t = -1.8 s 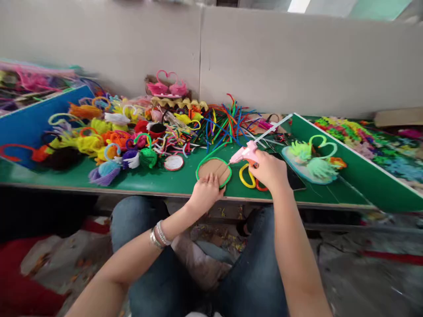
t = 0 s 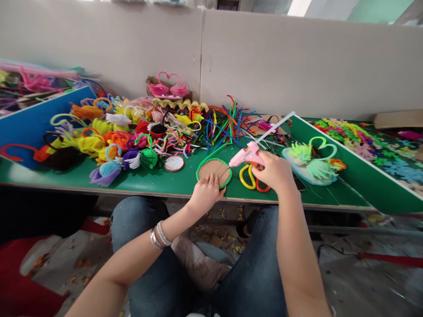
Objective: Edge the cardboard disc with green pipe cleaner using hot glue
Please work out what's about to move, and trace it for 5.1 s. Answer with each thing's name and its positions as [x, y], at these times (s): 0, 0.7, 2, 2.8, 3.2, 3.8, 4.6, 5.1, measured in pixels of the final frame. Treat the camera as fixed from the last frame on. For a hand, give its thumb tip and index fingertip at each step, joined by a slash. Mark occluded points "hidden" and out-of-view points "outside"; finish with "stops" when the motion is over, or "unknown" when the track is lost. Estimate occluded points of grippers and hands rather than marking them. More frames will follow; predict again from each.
right hand: [255, 166]/[254, 156] [257, 166]/[254, 158] [255, 169]/[252, 161] [251, 172]/[249, 165] stops

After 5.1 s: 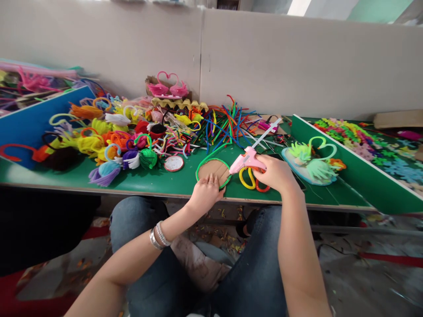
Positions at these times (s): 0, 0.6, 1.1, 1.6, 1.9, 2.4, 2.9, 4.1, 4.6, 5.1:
green pipe cleaner: [230, 178] [230, 178] [230, 179] [230, 178] [230, 178] [229, 179] [227, 183] [225, 184] [224, 185] [222, 186]
pink hot glue gun: [245, 160] [249, 158] [248, 160] [259, 149] [255, 145] [254, 152] [247, 153] stops
left hand: [223, 188]/[217, 177] [222, 189]/[216, 177] [223, 188]/[217, 176] [222, 189]/[216, 176] [222, 189]/[216, 177] [218, 180]/[212, 180] [204, 171]/[196, 156] [203, 175]/[200, 164] [204, 172]/[195, 157] [206, 171]/[201, 164]
right hand: [256, 169]/[252, 165] [258, 168]/[256, 161] [258, 170]/[255, 163] [257, 160]/[265, 153] [250, 152]/[258, 154] [251, 156]/[263, 154] [215, 155]/[212, 152] [215, 160]/[212, 158] stops

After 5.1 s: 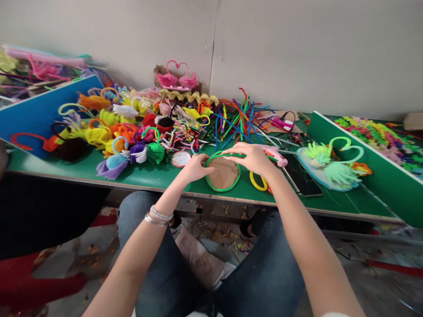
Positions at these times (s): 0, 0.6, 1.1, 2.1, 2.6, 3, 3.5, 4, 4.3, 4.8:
left hand: [215, 169]/[210, 162] [215, 167]/[212, 155] [215, 170]/[213, 160] [213, 167]/[215, 154] [214, 157]/[217, 158] [214, 156]/[218, 158] [215, 157]/[218, 157] [214, 155]/[216, 155] stops
right hand: [228, 158]/[222, 154] [233, 159]/[225, 152] [235, 160]/[226, 156] [235, 161]/[227, 156] [235, 162]/[226, 155] [235, 163]/[226, 157] [236, 162]/[227, 156] [235, 160]/[230, 151] [235, 159]/[235, 153] [235, 158]/[242, 158]

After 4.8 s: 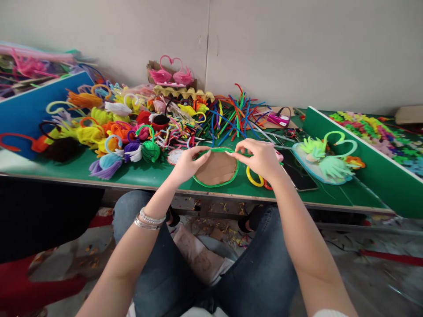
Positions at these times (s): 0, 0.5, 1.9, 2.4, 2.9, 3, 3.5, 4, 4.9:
round brown cardboard disc: [215, 168] [216, 168] [217, 164] [217, 166] [218, 171] [218, 171] [218, 170] [221, 164] [226, 169]
green pipe cleaner: [223, 185] [223, 185] [224, 181] [224, 183] [223, 189] [223, 189] [223, 188] [225, 184] [226, 193]
left hand: [210, 153]/[212, 150] [211, 154]/[212, 150] [209, 151]/[211, 149] [203, 146]/[211, 151] [214, 157]/[214, 152] [212, 157]/[214, 153] [213, 157]/[213, 153] [211, 154]/[210, 151] [212, 160]/[215, 149]
right hand: [231, 154]/[238, 155] [231, 154]/[237, 155] [234, 150]/[243, 159] [233, 152]/[241, 159] [231, 155]/[239, 160] [231, 155]/[239, 160] [231, 154]/[239, 160] [237, 151]/[242, 158] [241, 151]/[244, 157]

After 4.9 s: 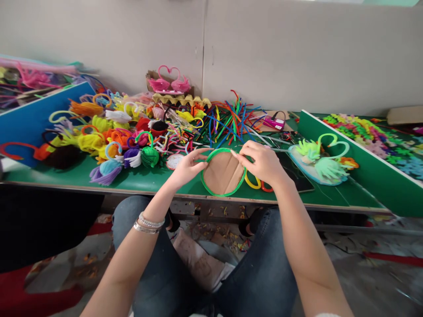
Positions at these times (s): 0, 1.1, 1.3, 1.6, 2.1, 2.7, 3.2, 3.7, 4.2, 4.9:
round brown cardboard disc: [223, 173] [215, 187] [215, 188] [214, 187] [214, 187] [216, 187] [218, 186] stops
green pipe cleaner: [223, 195] [215, 207] [215, 207] [214, 207] [214, 207] [216, 207] [218, 206] stops
left hand: [208, 164]/[211, 154] [207, 171]/[207, 168] [209, 170]/[208, 167] [209, 170]/[209, 168] [209, 171]/[208, 168] stops
right hand: [236, 155]/[240, 161] [224, 170]/[229, 174] [223, 170]/[228, 174] [223, 170]/[228, 175] [223, 171]/[229, 177] [223, 169]/[232, 177] stops

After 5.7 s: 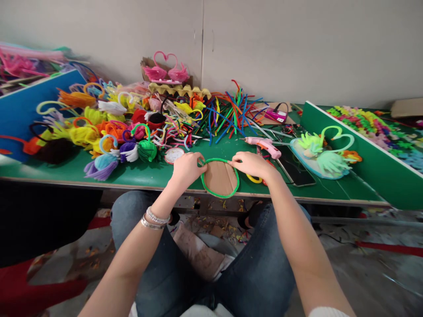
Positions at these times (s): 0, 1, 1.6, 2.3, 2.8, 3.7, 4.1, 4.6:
round brown cardboard disc: [220, 178] [220, 178] [220, 178] [221, 179] [221, 178] [223, 163] [221, 160] [220, 161]
green pipe cleaner: [220, 196] [220, 196] [220, 197] [221, 197] [221, 195] [223, 183] [221, 179] [220, 180]
left hand: [205, 165]/[203, 162] [205, 165]/[203, 163] [205, 165]/[204, 163] [185, 134]/[193, 132] [215, 171]/[210, 153] [215, 161]/[211, 147] [213, 161]/[206, 148] [212, 163]/[203, 151]
right hand: [229, 162]/[239, 170] [231, 164]/[243, 169] [231, 164]/[242, 171] [231, 164]/[242, 171] [231, 163]/[243, 170] [237, 149]/[246, 155] [237, 150]/[244, 158] [234, 151]/[243, 161]

